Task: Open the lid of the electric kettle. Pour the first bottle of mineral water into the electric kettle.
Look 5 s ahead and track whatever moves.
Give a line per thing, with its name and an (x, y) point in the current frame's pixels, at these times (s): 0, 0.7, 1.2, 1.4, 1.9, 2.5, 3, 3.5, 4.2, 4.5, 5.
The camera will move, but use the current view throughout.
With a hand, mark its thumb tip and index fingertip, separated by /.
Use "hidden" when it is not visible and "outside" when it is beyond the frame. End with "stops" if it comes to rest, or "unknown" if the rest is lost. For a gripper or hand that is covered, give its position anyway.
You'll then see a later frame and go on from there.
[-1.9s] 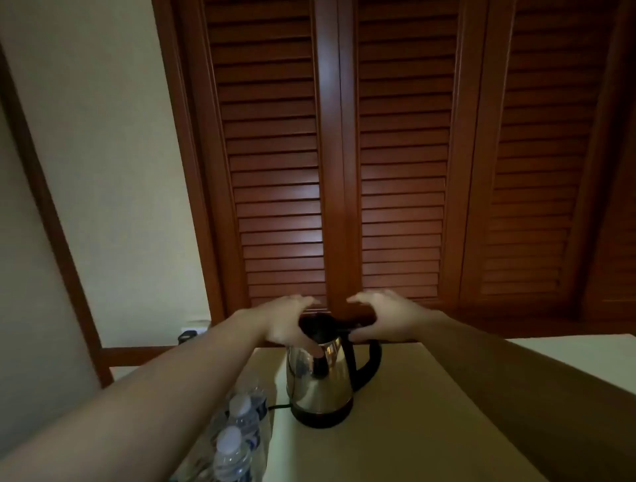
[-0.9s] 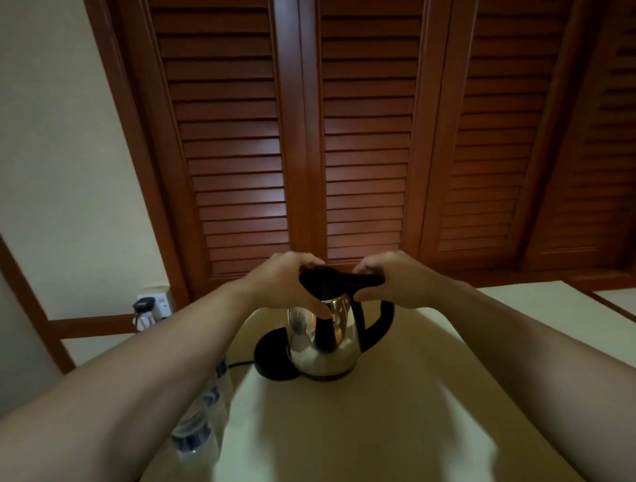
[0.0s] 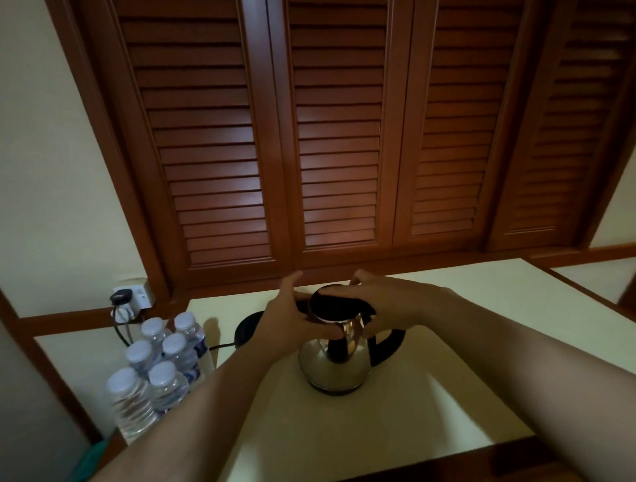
steel electric kettle with hinged lid: (336, 350) (333, 344) (330, 337) stops
water bottle with dark blue label: (170, 392) (170, 392) (170, 392) (170, 392) (170, 392) (206, 387) (241, 359) (267, 367) (272, 366) (276, 368) (279, 329)
white bottle cap: (162, 373) (162, 373) (162, 373) (162, 373) (162, 373) (206, 347) (243, 321) (270, 331) (312, 375) hidden hidden
left hand: (340, 335)/(303, 272) (337, 331)/(290, 283) (302, 393)/(296, 361) (288, 448)/(287, 415) (241, 481)/(242, 446) (240, 471)/(227, 465) (266, 375)/(242, 347) (285, 385)/(276, 352) (288, 385)/(271, 354) (292, 391)/(276, 359) (296, 347)/(279, 320)
right hand: (364, 334)/(322, 289) (390, 343)/(396, 282) (374, 365)/(382, 356) (337, 382)/(345, 382) (192, 389)/(189, 364) (183, 372)/(211, 354) (213, 331)/(252, 320) (262, 339)/(250, 328) (305, 385)/(315, 383) (316, 424)/(321, 404) (355, 406)/(374, 362)

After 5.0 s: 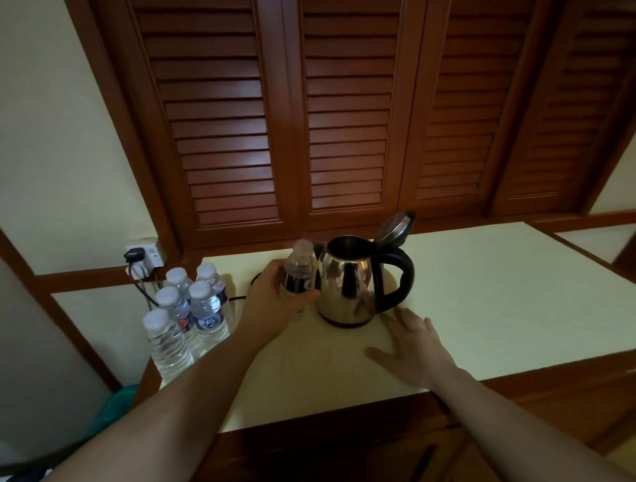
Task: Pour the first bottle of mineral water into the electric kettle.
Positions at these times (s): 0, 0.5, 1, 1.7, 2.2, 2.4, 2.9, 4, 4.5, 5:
water bottle with dark blue label: (296, 279) (306, 238) (297, 234) (297, 231) (301, 230) (304, 230) (316, 225) (282, 291) (293, 331) (317, 324)
white bottle cap: hidden hidden hidden hidden hidden hidden hidden hidden (342, 312) (359, 308)
left hand: (314, 294)/(297, 270) (321, 257)/(313, 226) (304, 255)/(310, 217) (301, 251)/(309, 216) (303, 249)/(317, 215) (305, 248)/(320, 213) (313, 240)/(327, 211) (303, 310)/(287, 292) (325, 358)/(308, 324) (342, 352)/(328, 319)
right hand: (367, 347)/(383, 311) (369, 345)/(383, 309) (369, 345)/(383, 309) (371, 345)/(383, 310) (371, 346)/(383, 311) (371, 346)/(383, 311) (372, 346)/(384, 312) (333, 357)/(341, 349) (344, 317)/(337, 305) (360, 304)/(359, 310)

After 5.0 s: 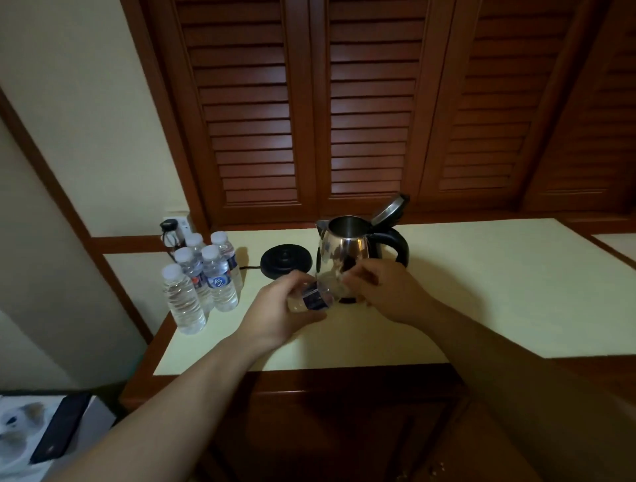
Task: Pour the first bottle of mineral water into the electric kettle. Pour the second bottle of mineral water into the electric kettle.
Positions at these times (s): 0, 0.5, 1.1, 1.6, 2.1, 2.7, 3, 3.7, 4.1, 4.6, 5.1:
water bottle with dark blue label: (315, 296) (347, 296) (409, 296) (500, 265) (504, 258) (500, 260) stops
clear water bottle without label: (183, 299) (183, 299) (183, 299) (183, 299) (183, 299) (183, 299) (183, 299) (176, 297) (251, 303) (293, 302) (292, 299)
white bottle cap: (344, 279) (371, 281) (435, 278) (513, 241) (515, 235) stops
white bottle cap: (172, 271) (172, 271) (172, 271) (172, 271) (172, 271) (172, 271) (172, 271) (171, 271) (251, 276) (292, 275) (293, 271)
left hand: (325, 316)/(316, 286) (350, 316)/(350, 282) (422, 315)/(411, 285) (454, 311)/(437, 281) (455, 314)/(438, 286) (383, 323)/(380, 306) (299, 340)/(299, 322) (208, 312)/(176, 298) (271, 322)/(253, 307) (310, 326)/(300, 305) (310, 325)/(303, 299)
right hand: (345, 275)/(346, 282) (370, 273)/(391, 295) (432, 269)/(445, 281) (504, 245)/(510, 223) (506, 242)/(509, 214) (414, 299)/(407, 278) (340, 324)/(342, 315) (299, 337)/(304, 313) (296, 308)/(304, 296) (279, 275)/(306, 274) (285, 277)/(302, 273)

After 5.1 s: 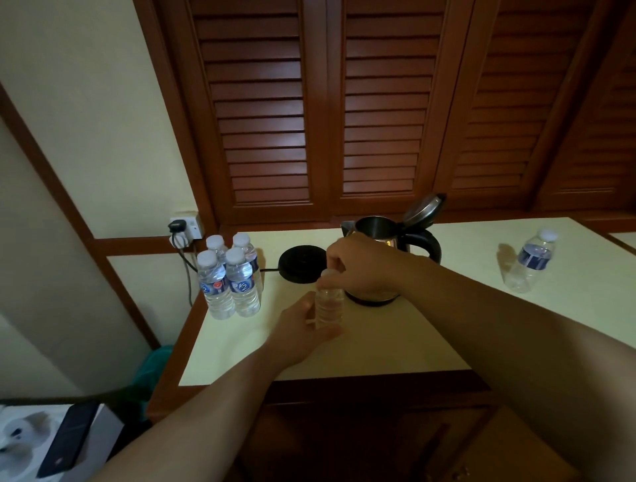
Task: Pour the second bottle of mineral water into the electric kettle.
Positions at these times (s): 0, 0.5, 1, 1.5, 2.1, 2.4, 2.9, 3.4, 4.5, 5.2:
clear water bottle without label: (328, 304) (329, 303) (330, 300) (331, 245) (335, 216) (339, 210) (338, 207) (339, 206) (345, 202) (350, 203)
white bottle cap: (330, 275) (372, 290) (375, 313) (378, 334) stops
left hand: (341, 330)/(333, 303) (339, 329)/(332, 307) (343, 312)/(333, 296) (345, 258)/(333, 241) (343, 235)/(342, 211) (340, 227)/(343, 200) (343, 217)/(345, 196) (336, 220)/(344, 191) (337, 213)/(346, 188) (340, 212)/(354, 183)
right hand: (319, 282)/(335, 277) (366, 290)/(370, 294) (380, 295)/(402, 305) (382, 243)/(408, 234) (383, 245)/(408, 234) (384, 248)/(410, 234) (386, 251)/(413, 232) stops

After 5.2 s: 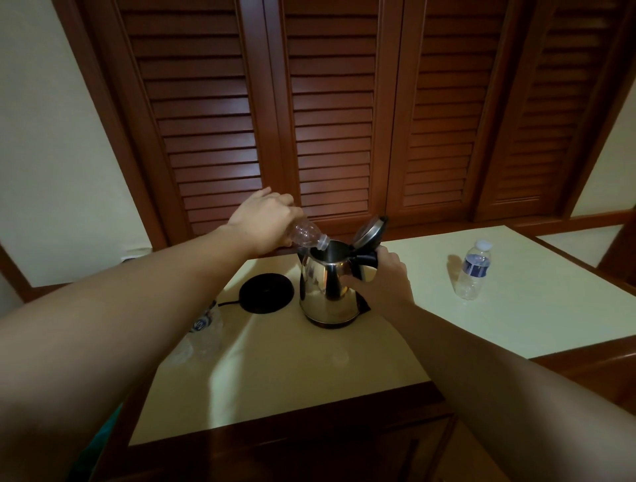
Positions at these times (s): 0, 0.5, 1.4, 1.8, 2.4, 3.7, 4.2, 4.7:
clear water bottle without label: (301, 231) (281, 259) (292, 323) (303, 328) (338, 329) (486, 289) stops
white bottle cap: (340, 358) (333, 343) (318, 313) (332, 318) (371, 321) (497, 262) (505, 259) (505, 259)
left hand: (293, 240)/(304, 212) (293, 272)/(278, 257) (297, 346)/(287, 311) (310, 351)/(301, 315) (343, 348)/(337, 313) (411, 341)/(402, 321) (408, 341)/(402, 320) (372, 345)/(371, 331)
right hand: (340, 276)/(365, 258) (341, 314)/(348, 314) (317, 311)/(315, 300) (332, 314)/(326, 310) (363, 297)/(370, 316) (489, 266)/(491, 257) (495, 263)/(508, 248) (416, 319)/(415, 306)

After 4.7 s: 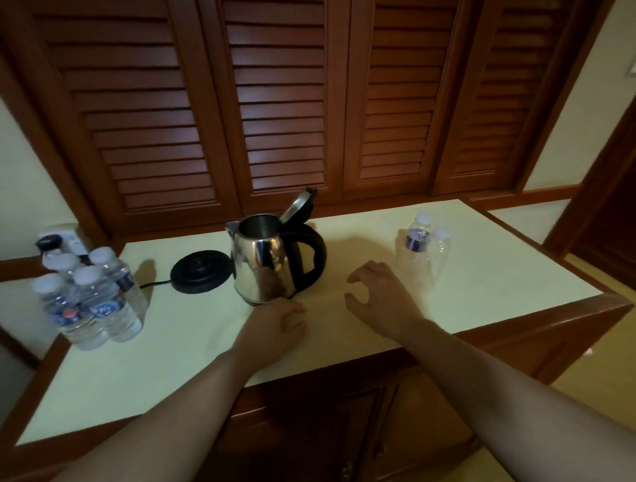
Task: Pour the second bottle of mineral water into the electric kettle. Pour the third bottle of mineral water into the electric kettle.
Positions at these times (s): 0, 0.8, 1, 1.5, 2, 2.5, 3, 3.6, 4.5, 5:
water bottle with blue and red label: (70, 313) (70, 313) (80, 309) (133, 327) (194, 319) (195, 319) (201, 316) (201, 313) (207, 267) (200, 235)
white bottle cap: (48, 284) (48, 284) (47, 283) (106, 301) (162, 295) (162, 293) (172, 281) (208, 308) (252, 341) (252, 341)
left hand: (304, 324)/(305, 310) (80, 335)/(43, 331) (90, 324)/(59, 306) (139, 349)/(125, 326) (201, 339)/(188, 319) (201, 339)/(193, 318) (203, 340)/(193, 319) (206, 326)/(190, 306) (215, 277)/(201, 259) (209, 251)/(202, 225)
right hand: (348, 297)/(350, 283) (189, 341)/(191, 324) (198, 339)/(199, 324) (179, 320)/(182, 304) (161, 296)/(181, 290) (166, 294)/(164, 286) (179, 275)/(173, 264) (257, 336)/(254, 321) (287, 243)/(325, 223) (269, 239)/(296, 222)

